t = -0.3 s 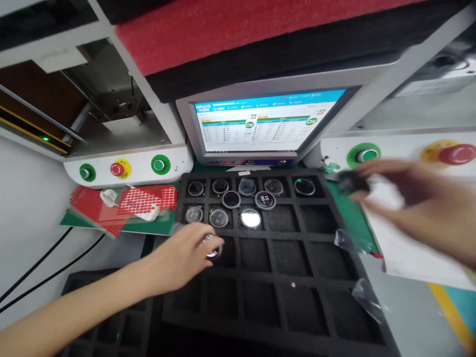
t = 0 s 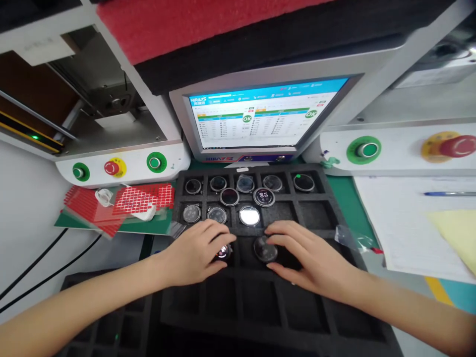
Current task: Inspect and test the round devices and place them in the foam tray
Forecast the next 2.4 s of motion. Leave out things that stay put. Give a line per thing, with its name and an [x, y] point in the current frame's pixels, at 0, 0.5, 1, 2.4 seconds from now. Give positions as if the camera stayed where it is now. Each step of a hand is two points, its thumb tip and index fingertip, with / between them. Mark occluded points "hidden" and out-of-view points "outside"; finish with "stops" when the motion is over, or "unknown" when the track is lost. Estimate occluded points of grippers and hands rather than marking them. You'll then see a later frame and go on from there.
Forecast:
round black smartwatch with dark face: [229, 196] [229, 190] [231, 208] hidden
round smartwatch with lit digits: [263, 196] [265, 196] [292, 209] hidden
left hand: [225, 251]/[233, 237] [229, 199]/[232, 186] [240, 203]/[243, 202] [230, 195]/[232, 195]
right hand: [271, 251]/[267, 244] [262, 200]/[259, 184] [288, 190]/[271, 196] [259, 195]/[251, 186]

